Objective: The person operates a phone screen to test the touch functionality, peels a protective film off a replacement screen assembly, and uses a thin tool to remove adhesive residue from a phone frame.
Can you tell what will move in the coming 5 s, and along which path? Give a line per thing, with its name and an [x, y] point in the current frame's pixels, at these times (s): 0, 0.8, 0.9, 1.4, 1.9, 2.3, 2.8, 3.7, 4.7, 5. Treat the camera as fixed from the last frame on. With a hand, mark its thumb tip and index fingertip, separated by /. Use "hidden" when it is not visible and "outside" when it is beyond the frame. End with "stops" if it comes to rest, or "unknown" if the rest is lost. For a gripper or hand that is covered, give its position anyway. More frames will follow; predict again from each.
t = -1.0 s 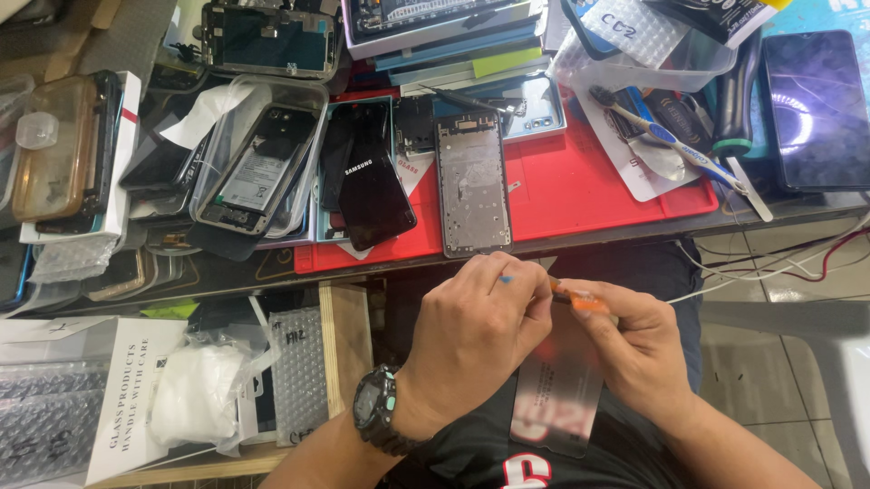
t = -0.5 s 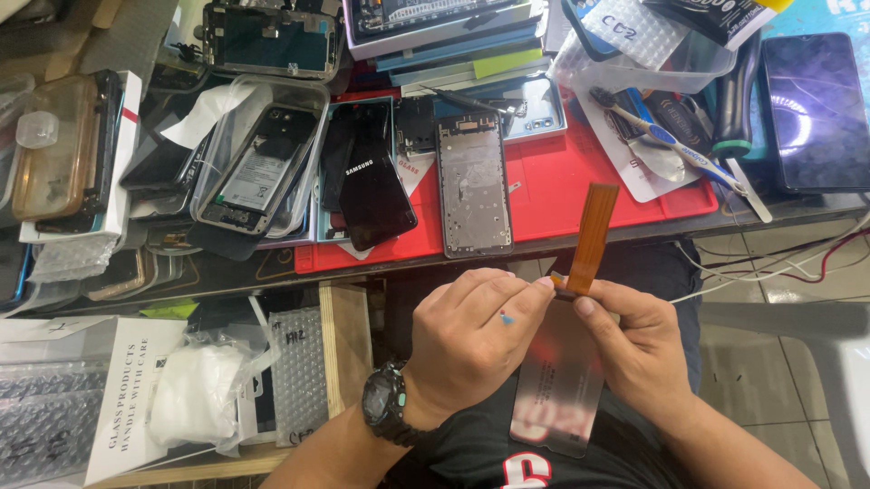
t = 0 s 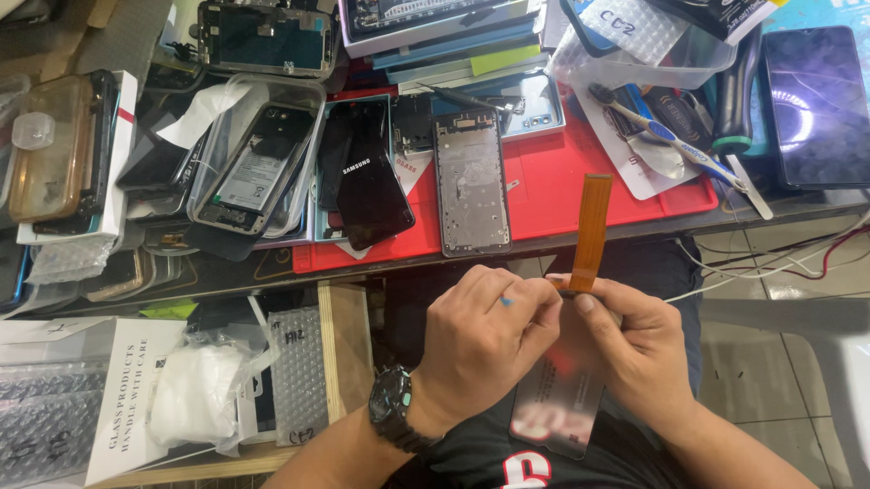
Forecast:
replacement phone screen with orange flex cable: [561, 369] [560, 371] [561, 373] [564, 367] [578, 369] [577, 368] [637, 359] [607, 376] [603, 383] [596, 386]
left hand: [549, 302]/[542, 299] [550, 338]/[541, 325] [554, 346]/[551, 329] [568, 386]/[569, 354] [510, 342]/[511, 316] [494, 331]/[496, 322] [501, 314]/[514, 286] [516, 346]/[528, 330] [536, 327]/[509, 334] [532, 336]/[520, 333]
right hand: [583, 304]/[560, 285] [579, 314]/[551, 287] [585, 307]/[554, 286] [600, 292]/[557, 280] [605, 338]/[589, 282] [610, 336]/[591, 300] [678, 319]/[656, 289] [644, 344]/[628, 310] [635, 340]/[613, 311] [625, 337]/[603, 314]

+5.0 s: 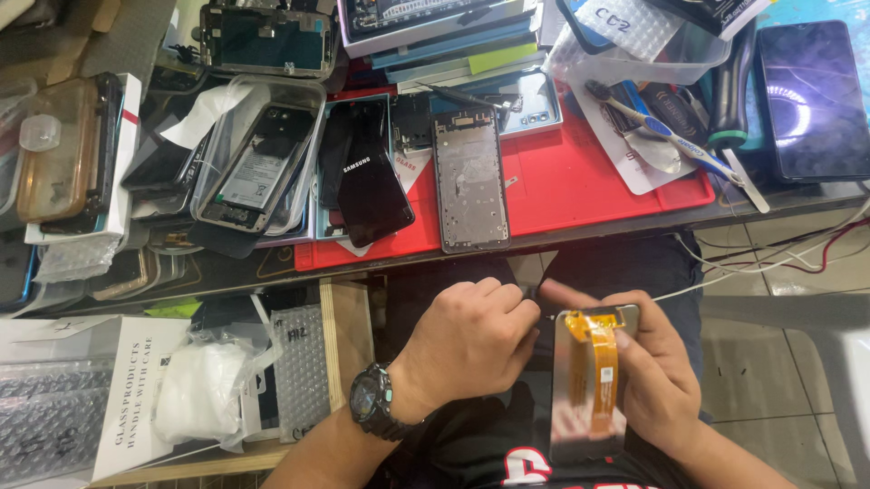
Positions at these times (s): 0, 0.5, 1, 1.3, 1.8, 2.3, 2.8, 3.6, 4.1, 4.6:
replacement phone screen with orange flex cable: [594, 382] [586, 376] [574, 384] [570, 393] [564, 401] [559, 403] [556, 393] [558, 382] [564, 384] [556, 396]
left hand: [530, 332]/[517, 329] [538, 337]/[546, 282] [549, 339]/[568, 320] [552, 351]/[567, 330] [547, 363]/[570, 343] [541, 368]/[555, 347] [535, 351]/[554, 339] [537, 340]/[559, 331] [564, 324]/[566, 321] [571, 347]/[558, 342]
right hand: [622, 334]/[601, 310] [613, 332]/[593, 301] [593, 361]/[575, 329] [586, 366]/[573, 335] [578, 370]/[564, 340] [571, 375]/[559, 342] [575, 371]/[565, 338] [587, 336]/[576, 335] [599, 341]/[586, 336] [592, 357]/[579, 344]

